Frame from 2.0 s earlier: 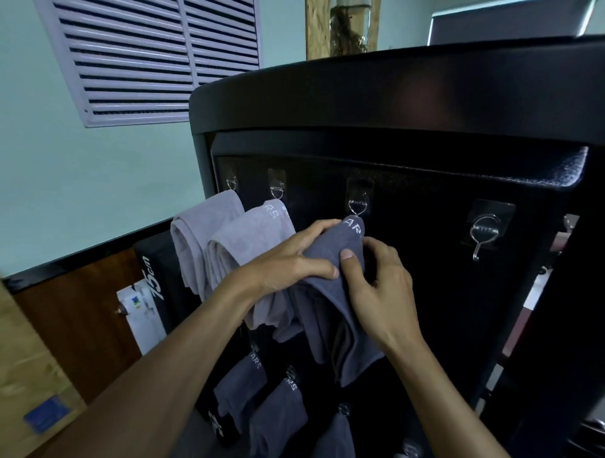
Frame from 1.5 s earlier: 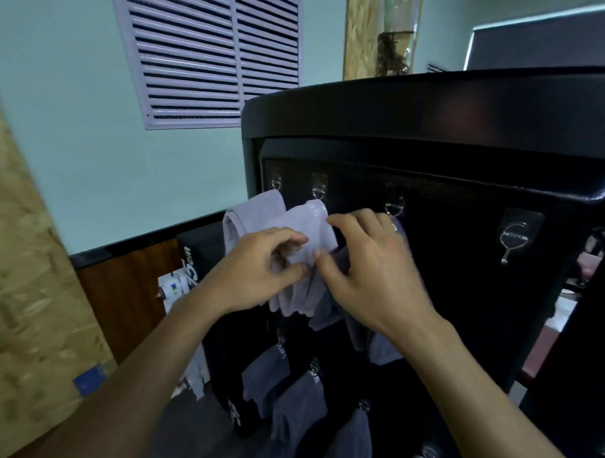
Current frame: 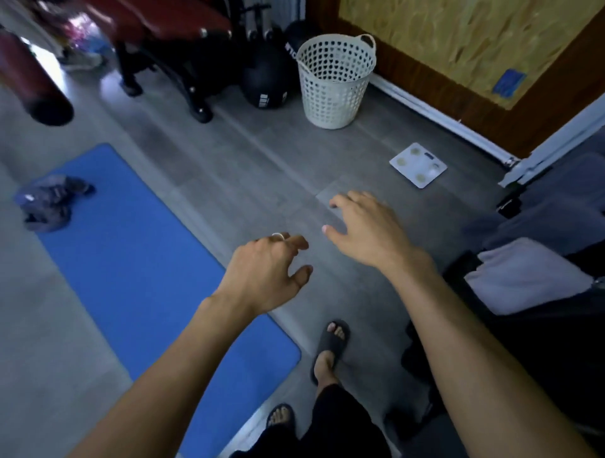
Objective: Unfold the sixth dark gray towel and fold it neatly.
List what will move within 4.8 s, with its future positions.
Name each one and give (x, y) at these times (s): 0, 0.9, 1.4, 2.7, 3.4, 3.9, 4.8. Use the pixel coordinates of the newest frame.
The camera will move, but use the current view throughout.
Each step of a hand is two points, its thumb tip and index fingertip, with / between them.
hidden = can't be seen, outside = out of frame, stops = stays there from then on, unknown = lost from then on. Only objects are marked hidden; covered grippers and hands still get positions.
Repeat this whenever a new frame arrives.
dark gray towel: (52, 199) (52, 199) (52, 199) (52, 199) (47, 207) (61, 195) (92, 218)
left hand: (312, 262)/(308, 239) outside outside outside (41, 196)/(40, 184) (60, 181)/(56, 179) (115, 251)/(131, 237)
right hand: (322, 223)/(331, 200) outside outside outside (59, 188)/(59, 182) (83, 185)/(83, 192) (118, 256)/(136, 241)

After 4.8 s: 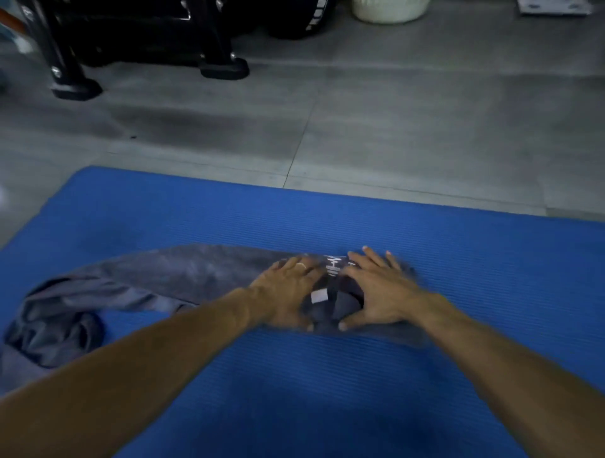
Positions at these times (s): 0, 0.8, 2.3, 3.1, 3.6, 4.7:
dark gray towel: (194, 276) (328, 298) (271, 289) (192, 305) (199, 339) (150, 336)
left hand: (317, 322)/(326, 264) (527, 373)/(527, 344) (188, 311)/(186, 296) (96, 297)/(56, 295) (96, 353)/(78, 358) (53, 367)/(52, 375)
right hand: (339, 328)/(333, 271) outside (222, 207)/(218, 210) (175, 197)/(171, 200) (166, 280)/(158, 277) (119, 289)/(110, 287)

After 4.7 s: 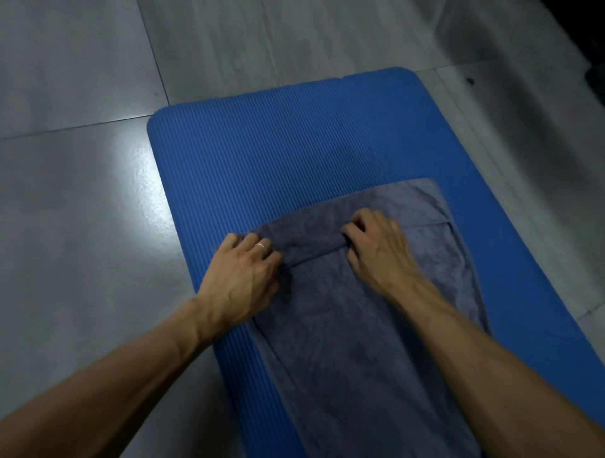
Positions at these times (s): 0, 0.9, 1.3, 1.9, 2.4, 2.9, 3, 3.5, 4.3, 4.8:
dark gray towel: (364, 349) (379, 367) (399, 409) (434, 447) outside outside outside outside outside outside
left hand: (276, 277)/(262, 274) (392, 274)/(380, 240) (484, 318)/(489, 314) (535, 358)/(536, 336) outside outside outside outside outside outside
right hand: (357, 247)/(354, 238) (491, 269)/(503, 258) (512, 387)/(517, 395) (583, 437)/outside outside outside outside outside outside outside

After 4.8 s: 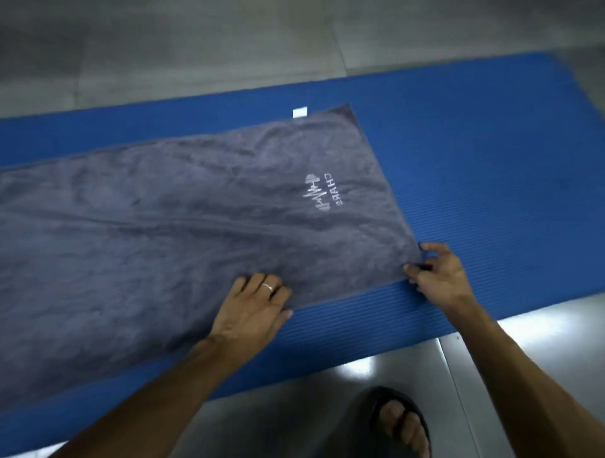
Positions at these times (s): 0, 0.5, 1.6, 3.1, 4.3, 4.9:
dark gray towel: (161, 246) (111, 258) (65, 258) (57, 290) (200, 250) (242, 233)
left hand: (285, 309)/(281, 295) (198, 360)/(204, 339) outside outside (326, 225)/(305, 196) (423, 226)/(393, 209)
right hand: (403, 266)/(417, 251) (327, 296)/(333, 286) outside outside (321, 151)/(318, 127) (409, 161)/(384, 140)

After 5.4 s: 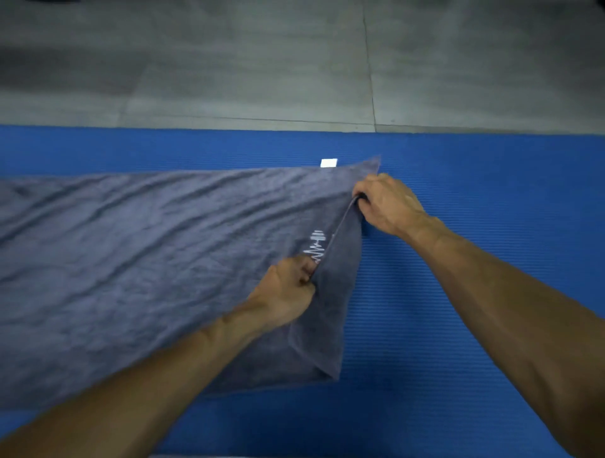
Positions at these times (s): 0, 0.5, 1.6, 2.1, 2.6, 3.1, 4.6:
dark gray towel: (142, 274) (57, 278) outside outside outside outside outside
left hand: (302, 285)/(319, 284) (90, 259)/(103, 258) outside outside outside (44, 279)/(37, 255) (26, 328)/(34, 338)
right hand: (361, 197)/(355, 199) (171, 148)/(175, 139) outside outside outside (65, 260)/(64, 236) (155, 207)/(152, 216)

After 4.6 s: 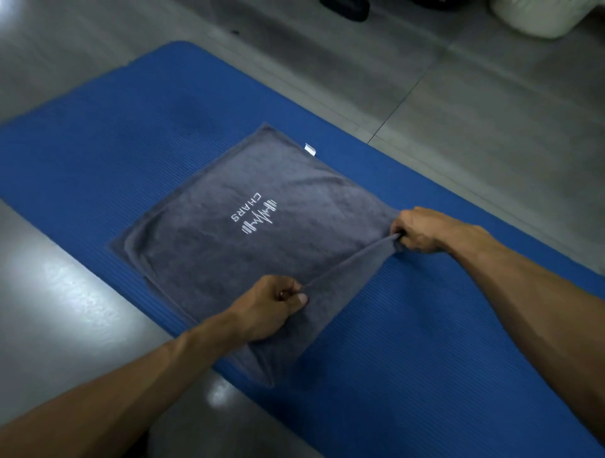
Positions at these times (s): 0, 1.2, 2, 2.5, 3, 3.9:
dark gray towel: (265, 246) (229, 219) (229, 214) (225, 210) (239, 220) (265, 230)
left hand: (303, 295)/(302, 306) (174, 207)/(182, 198) (258, 272)/(245, 229) (237, 279)/(241, 267) (218, 251)/(221, 253) (203, 219)/(200, 216)
right hand: (405, 242)/(401, 248) (236, 146)/(232, 134) (277, 211)/(273, 186) (310, 217)/(303, 190) (325, 212)/(327, 221) (308, 188)/(308, 185)

